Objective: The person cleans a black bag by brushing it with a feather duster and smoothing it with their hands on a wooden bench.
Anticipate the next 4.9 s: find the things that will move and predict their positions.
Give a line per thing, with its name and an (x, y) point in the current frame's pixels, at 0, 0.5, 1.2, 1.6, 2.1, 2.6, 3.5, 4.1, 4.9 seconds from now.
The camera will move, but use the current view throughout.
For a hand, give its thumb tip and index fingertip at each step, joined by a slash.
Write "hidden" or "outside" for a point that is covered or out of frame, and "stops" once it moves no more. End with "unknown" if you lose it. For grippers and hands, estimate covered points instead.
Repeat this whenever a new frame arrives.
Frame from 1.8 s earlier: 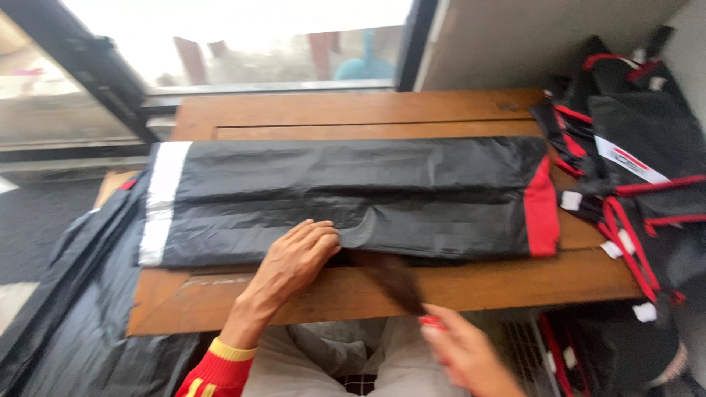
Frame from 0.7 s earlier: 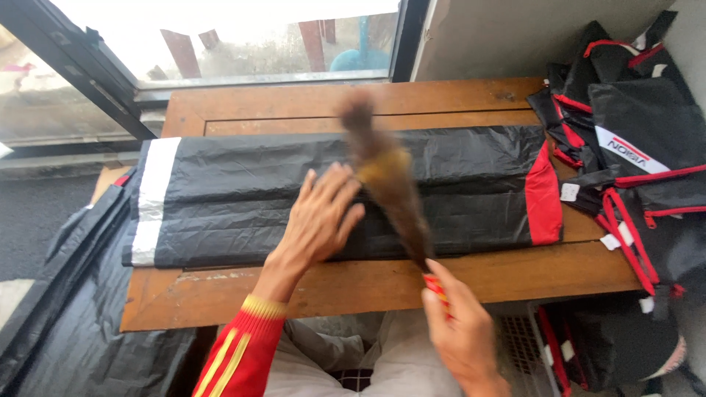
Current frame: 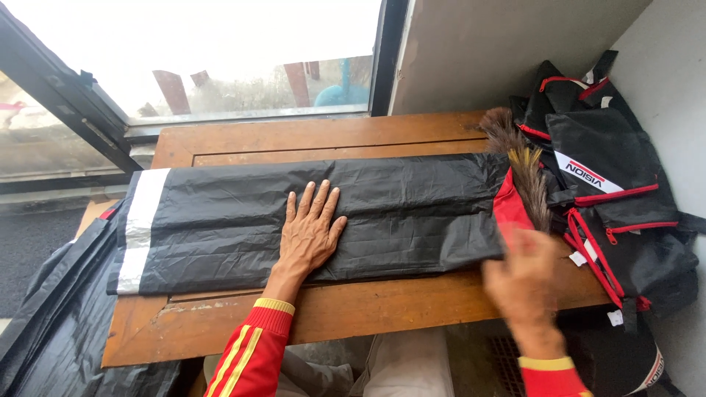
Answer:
black bag with silver stripe and red end: (325, 221) (331, 222) (331, 218) (331, 220) (329, 219) (309, 270) (320, 262) stops
left hand: (344, 221)/(337, 189) (346, 219)/(338, 191) (346, 218)/(337, 189) (346, 220)/(337, 191) (346, 221)/(337, 192) (361, 247)/(352, 214) (369, 242)/(355, 209) (461, 220)/(447, 190) (370, 215)/(347, 185)
right hand: (500, 262)/(509, 226) (376, 259)/(367, 252) (371, 271)/(363, 263) (375, 268)/(365, 260) (373, 274)/(369, 268) (364, 331)/(356, 327) (431, 200)/(453, 178) (437, 204)/(458, 178) (443, 196)/(464, 176)

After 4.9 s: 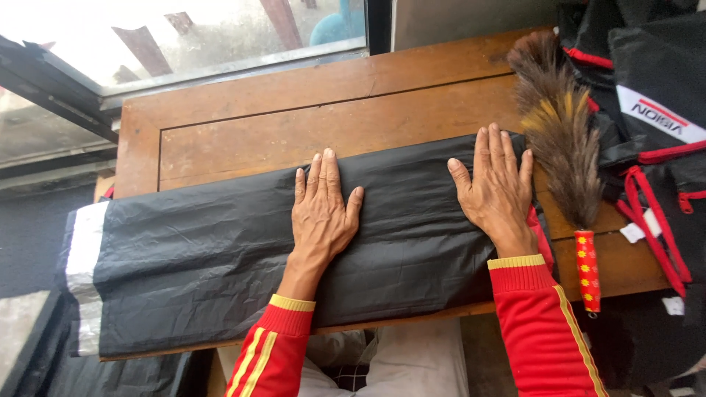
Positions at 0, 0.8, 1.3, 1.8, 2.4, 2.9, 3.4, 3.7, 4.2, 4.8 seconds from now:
left hand: (361, 189)/(332, 154) (362, 191)/(334, 153) (310, 195)/(276, 160) (314, 191)/(289, 157) (304, 189)/(277, 156) (189, 199)/(149, 176) (203, 220)/(179, 193) (274, 343)/(277, 302) (273, 336)/(269, 306) (260, 319)/(271, 307)
right hand: (452, 161)/(483, 130) (400, 169)/(436, 132) (442, 160)/(484, 124) (247, 203)/(283, 162) (266, 198)/(293, 159) (271, 201)/(294, 160) (349, 330)/(303, 306) (389, 337)/(370, 298) (409, 305)/(386, 292) (401, 321)/(375, 291)

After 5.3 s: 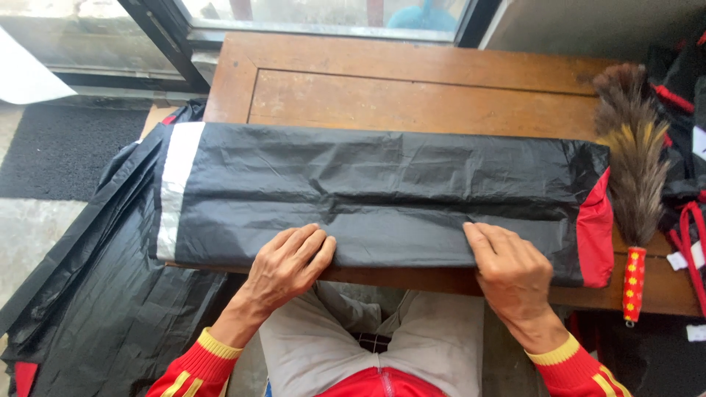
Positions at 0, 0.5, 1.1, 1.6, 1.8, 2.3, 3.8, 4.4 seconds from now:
black bag with silver stripe and red end: (381, 201) (385, 189) (378, 198) (371, 183) (372, 185) (389, 206) (350, 187) (361, 190)
left hand: (326, 250)/(333, 240) (253, 210)/(268, 201) (281, 236)/(291, 229) (257, 189)/(267, 198) (229, 182)/(249, 182) (265, 149)/(273, 144) (398, 243)/(396, 197) (440, 236)/(465, 193)
right hand: (486, 240)/(467, 226) (569, 235)/(539, 200) (506, 249)/(489, 236) (523, 201)/(522, 198) (564, 211)/(544, 179) (524, 176)/(496, 152) (414, 230)/(430, 179) (481, 212)/(497, 183)

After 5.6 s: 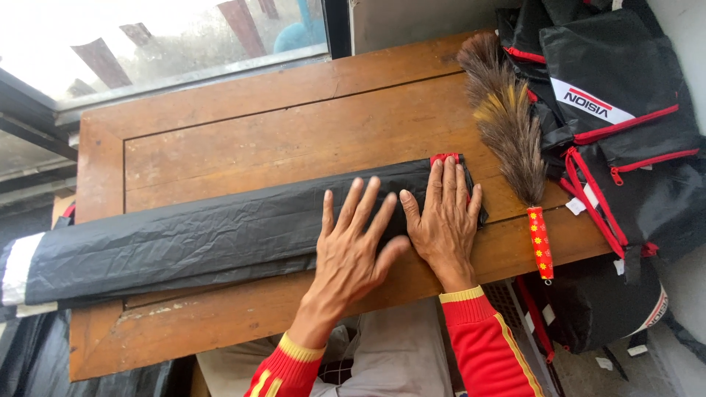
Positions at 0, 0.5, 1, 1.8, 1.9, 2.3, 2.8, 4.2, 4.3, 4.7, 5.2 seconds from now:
feather duster with red handle: (516, 152) (516, 152) (516, 152) (516, 152) (516, 152) (516, 152) (516, 152) (424, 160) (385, 194) (411, 180) (363, 193)
left hand: (406, 242)/(393, 197) (388, 219)/(383, 183) (386, 221)/(378, 186) (389, 221)/(381, 186) (395, 231)/(381, 191) (390, 241)/(374, 202) (421, 241)/(394, 173) (416, 236)/(403, 188) (416, 236)/(401, 191) (414, 233)/(396, 180) (339, 250)/(311, 206)
right hand: (403, 194)/(437, 161) (392, 241)/(381, 218) (491, 295)/(454, 240) (381, 185)/(410, 153) (382, 183)/(410, 153) (386, 175)/(410, 145) (398, 171)/(414, 145) (450, 233)/(447, 194) (440, 240)/(430, 203) (442, 231)/(436, 199) (400, 244)/(390, 212)

